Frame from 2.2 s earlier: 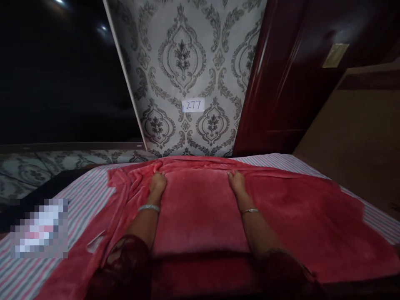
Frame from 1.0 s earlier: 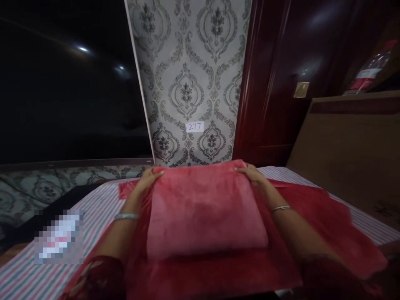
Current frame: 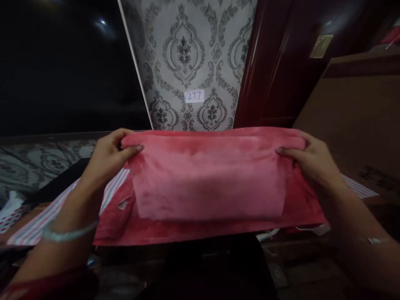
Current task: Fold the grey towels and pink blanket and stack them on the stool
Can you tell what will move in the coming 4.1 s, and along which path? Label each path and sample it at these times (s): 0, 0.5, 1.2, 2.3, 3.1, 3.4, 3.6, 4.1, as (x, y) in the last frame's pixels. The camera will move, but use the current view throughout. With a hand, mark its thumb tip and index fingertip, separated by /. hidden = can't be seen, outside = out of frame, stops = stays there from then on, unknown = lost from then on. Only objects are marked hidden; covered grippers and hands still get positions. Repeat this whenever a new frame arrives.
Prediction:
folded pink plush blanket: (211, 173) (205, 147) (206, 188) (203, 188) stops
left hand: (145, 145)/(140, 141) (137, 174)/(141, 168) (173, 176)/(175, 163) (179, 168)/(173, 164) (188, 211)/(188, 192) (186, 208)/(186, 191) stops
right hand: (274, 145)/(276, 139) (271, 168)/(272, 159) (243, 171)/(237, 159) (216, 166)/(217, 162) (222, 193)/(220, 180) (230, 189)/(226, 179) (241, 178)/(235, 170) (235, 167)/(237, 169)

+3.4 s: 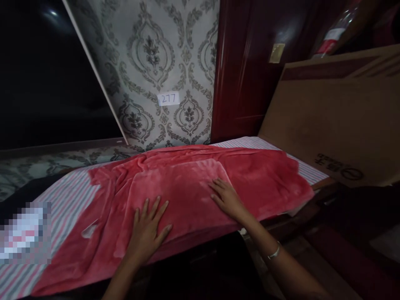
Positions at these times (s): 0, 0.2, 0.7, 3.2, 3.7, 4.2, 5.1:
right hand: (212, 193)/(207, 183) (222, 180)/(216, 172) (216, 169)/(217, 171) (209, 155)/(212, 156) (213, 163)/(216, 167) (228, 190)/(232, 197) (241, 207)/(236, 192)

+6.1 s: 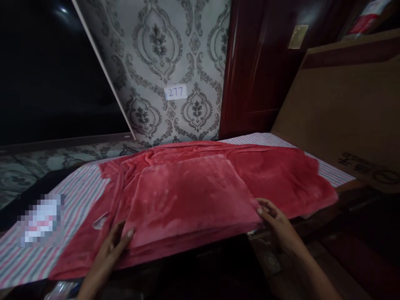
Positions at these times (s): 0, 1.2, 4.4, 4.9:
folded pink plush blanket: (189, 198) (194, 195) (195, 190) (185, 173)
left hand: (130, 226)/(128, 217) (136, 248)/(141, 224) (149, 174)/(145, 168) (143, 167)/(139, 157)
right hand: (257, 207)/(254, 202) (252, 221)/(248, 203) unknown

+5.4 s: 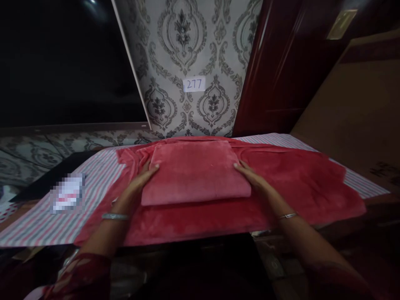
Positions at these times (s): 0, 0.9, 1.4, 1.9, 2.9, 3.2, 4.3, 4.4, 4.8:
right hand: (233, 164)/(232, 161) (247, 181)/(244, 176) (241, 188)/(243, 184) (244, 187)/(246, 186) (240, 182)/(240, 182) (238, 182)/(238, 173) (241, 178)/(239, 176) (241, 175)/(239, 174) (242, 172)/(241, 173)

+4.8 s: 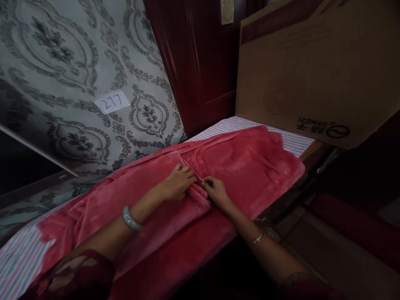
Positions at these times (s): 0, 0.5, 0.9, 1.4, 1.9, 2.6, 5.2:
folded pink plush blanket: (139, 212) (136, 215) (134, 216) (139, 216) (138, 217) (139, 215) (161, 212)
left hand: (185, 190)/(195, 185) (183, 193)/(190, 192) (183, 193)/(190, 193) (187, 191)/(197, 187) (186, 189)/(194, 189) (188, 188)/(197, 188) (103, 202)/(104, 202)
right hand: (201, 183)/(201, 184) (195, 186)/(196, 189) (198, 187)/(199, 188) (197, 185)/(200, 187) (202, 184)/(203, 185) (197, 183)/(200, 183) (176, 162)/(182, 157)

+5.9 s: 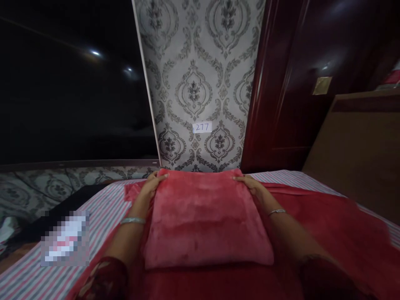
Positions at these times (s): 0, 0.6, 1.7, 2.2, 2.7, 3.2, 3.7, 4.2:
folded pink plush blanket: (205, 217) (210, 234) (206, 242) (206, 242) (206, 242) (206, 242) (210, 246) (212, 244)
left hand: (169, 175)/(165, 174) (132, 252)/(140, 243) (198, 262)/(194, 232) (198, 262)/(195, 231) (191, 200)/(189, 195) (188, 205)/(183, 196) (172, 208)/(167, 198) unknown
right hand: (231, 178)/(232, 179) (281, 253)/(273, 232) (229, 257)/(228, 229) (210, 206)/(211, 191) (214, 188)/(218, 184) (225, 196)/(226, 199) (240, 203)/(242, 195) (255, 226)/(253, 212)

